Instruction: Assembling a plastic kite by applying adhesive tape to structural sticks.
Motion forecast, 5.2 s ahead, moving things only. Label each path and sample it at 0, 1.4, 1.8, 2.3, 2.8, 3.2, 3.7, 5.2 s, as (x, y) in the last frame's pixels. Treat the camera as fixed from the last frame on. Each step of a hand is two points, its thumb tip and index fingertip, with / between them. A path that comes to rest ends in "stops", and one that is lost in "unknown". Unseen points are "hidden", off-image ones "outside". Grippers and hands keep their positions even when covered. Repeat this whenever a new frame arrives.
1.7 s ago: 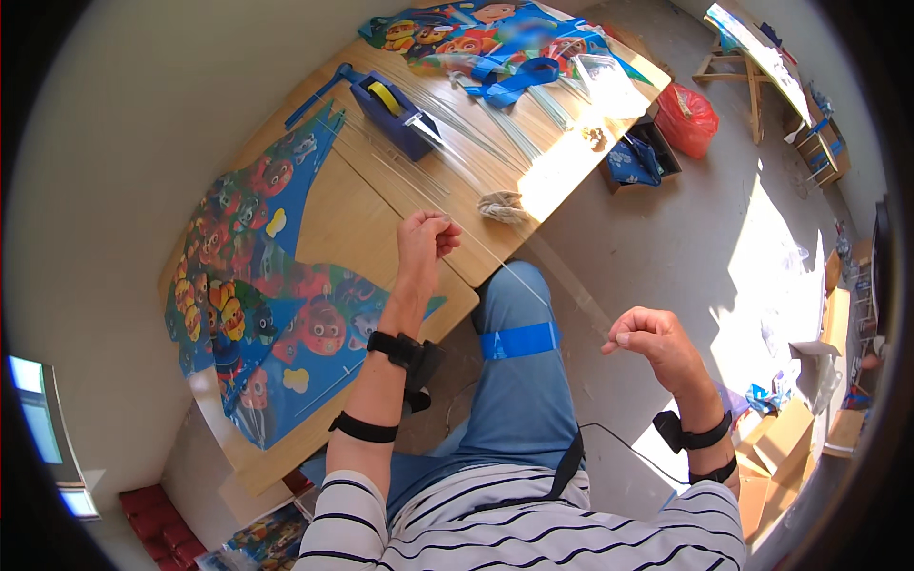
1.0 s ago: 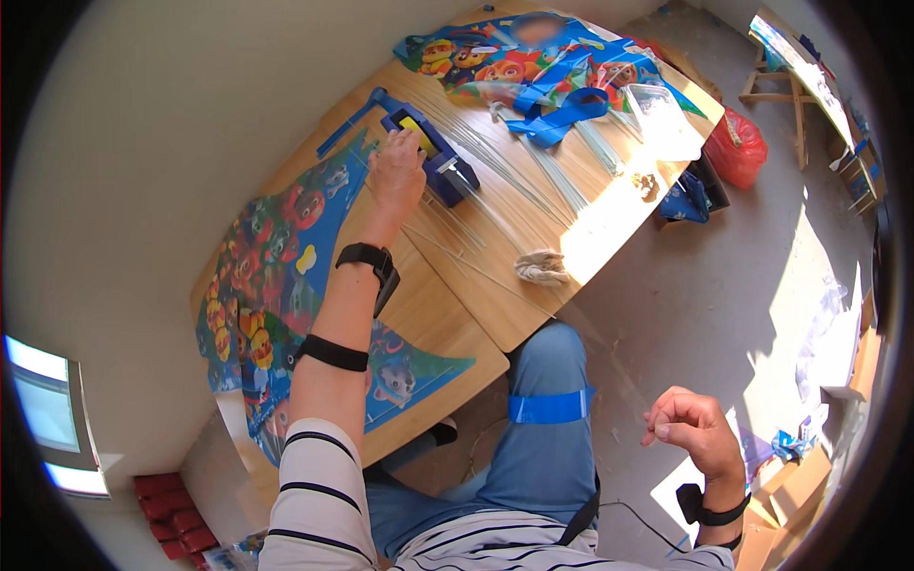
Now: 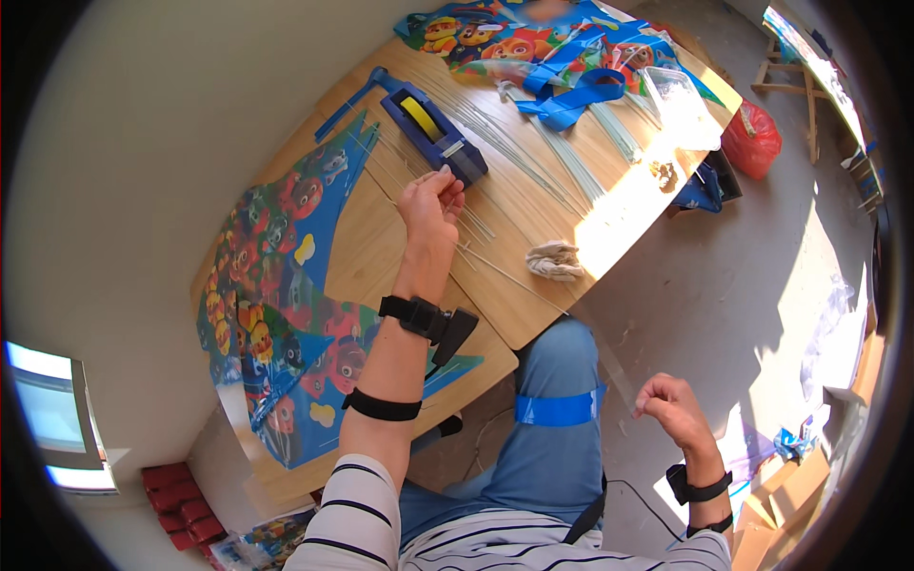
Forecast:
long strip of clear tape: (574, 303) (421, 412) (328, 489) (322, 495) (331, 490) (332, 483) (342, 464) (385, 408)
left hand: (446, 165)/(440, 171) (229, 421)/(227, 414) (238, 511)/(231, 506) (258, 520)/(256, 519) (265, 511)/(260, 510) (271, 506)/(268, 504) (270, 484)/(266, 481) (296, 444)/(289, 439)
right hand: (643, 405)/(644, 411) (624, 409)/(626, 409) (509, 433)/(502, 429) (455, 427)/(449, 422) (456, 412)/(450, 410) (450, 405)/(447, 401) (466, 383)/(471, 381) (490, 329)/(492, 323)

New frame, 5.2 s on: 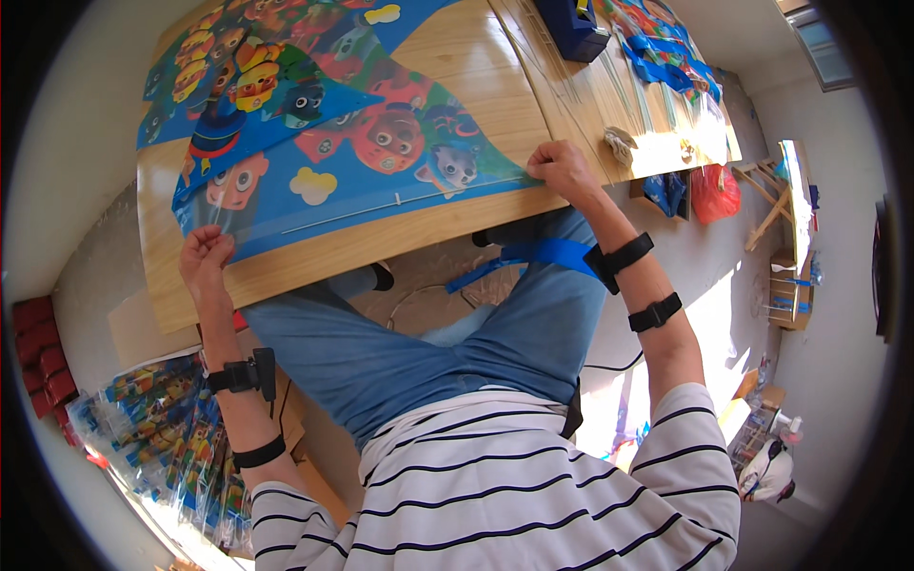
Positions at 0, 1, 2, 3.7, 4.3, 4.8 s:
left hand: (226, 238)/(217, 230) (234, 246)/(224, 236) (231, 243)/(222, 232) (232, 240)/(223, 230) (239, 238)/(228, 227) (245, 237)/(233, 227)

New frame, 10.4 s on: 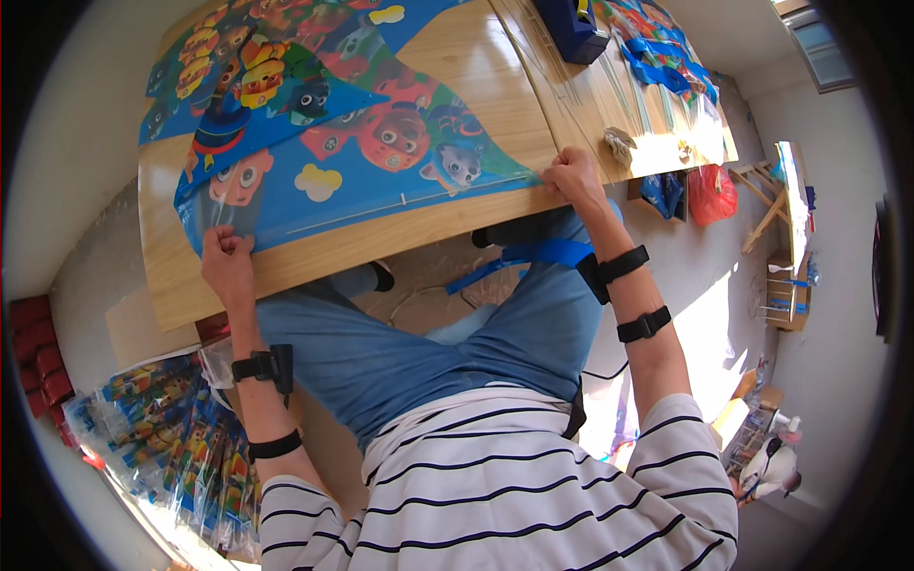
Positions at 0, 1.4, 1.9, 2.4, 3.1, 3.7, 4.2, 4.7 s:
left hand: (246, 239)/(230, 232) (283, 233)/(282, 228) (284, 234)/(285, 230) (301, 228)/(300, 223) (390, 203)/(393, 203) (387, 206)/(386, 203) (383, 204)/(382, 204) (271, 235)/(267, 232)
right hand: (538, 173)/(552, 177) (314, 218)/(312, 220) (333, 224)/(327, 220) (444, 182)/(439, 176) (426, 200)/(419, 194) (527, 176)/(526, 174) (432, 249)/(428, 184) (432, 251)/(427, 183)

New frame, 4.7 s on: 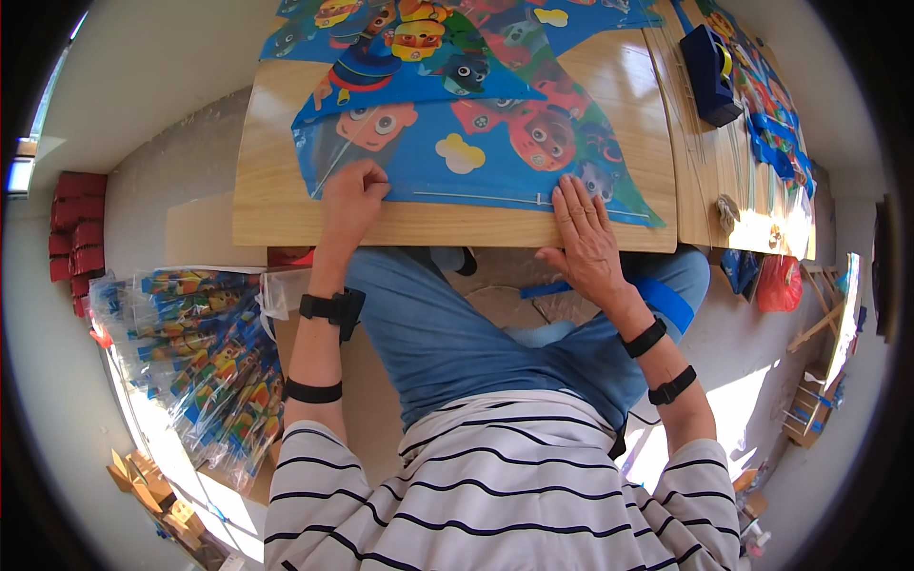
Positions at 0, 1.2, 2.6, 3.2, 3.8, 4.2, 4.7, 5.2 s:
short piece of clear tape: hidden hidden hidden (722, 112) (544, 188) (541, 194) stops
left hand: (391, 186)/(387, 182) (417, 182)/(404, 179) (396, 234)/(392, 232) (408, 241)/(404, 241) (525, 293)/(530, 267) (539, 281)/(544, 255) (541, 268)/(544, 249) (542, 262)/(546, 246)
right hand: (543, 254)/(561, 190) (622, 248)/(654, 206) (725, 119)/(720, 117) (711, 114)/(712, 113) (553, 184)/(552, 186) (557, 188)/(557, 190) stops

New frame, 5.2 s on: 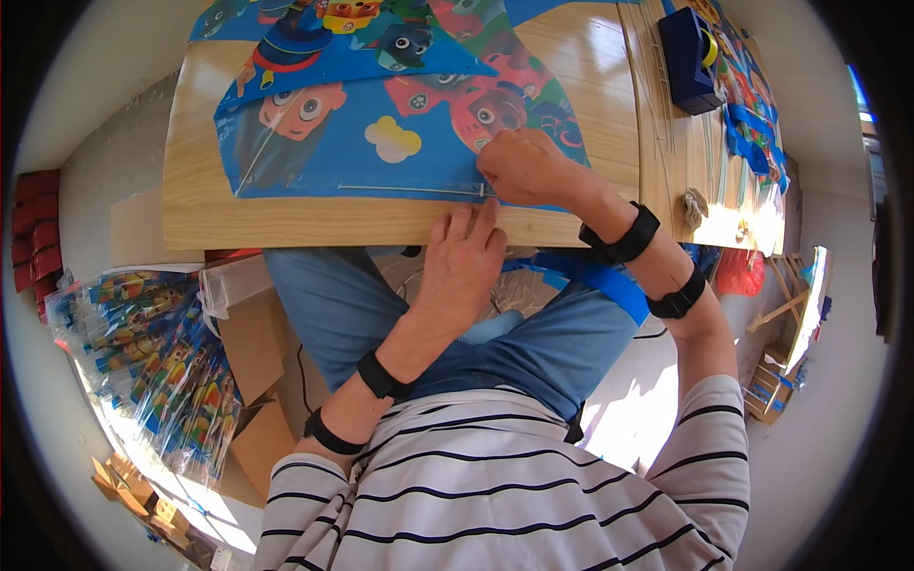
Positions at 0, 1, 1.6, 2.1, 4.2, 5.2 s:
short piece of clear tape: hidden hidden hidden hidden (691, 100) (573, 115)
left hand: (485, 258)/(489, 240) (494, 261)/(500, 230) (489, 264)/(495, 230) (471, 271)/(478, 230) (468, 271)/(474, 236) (490, 268)/(495, 238)
right hand: (505, 177)/(503, 177) (494, 189)/(512, 179) (637, 112)/(643, 110) (711, 82)/(710, 85) (689, 104)/(691, 104) (587, 117)/(590, 117)

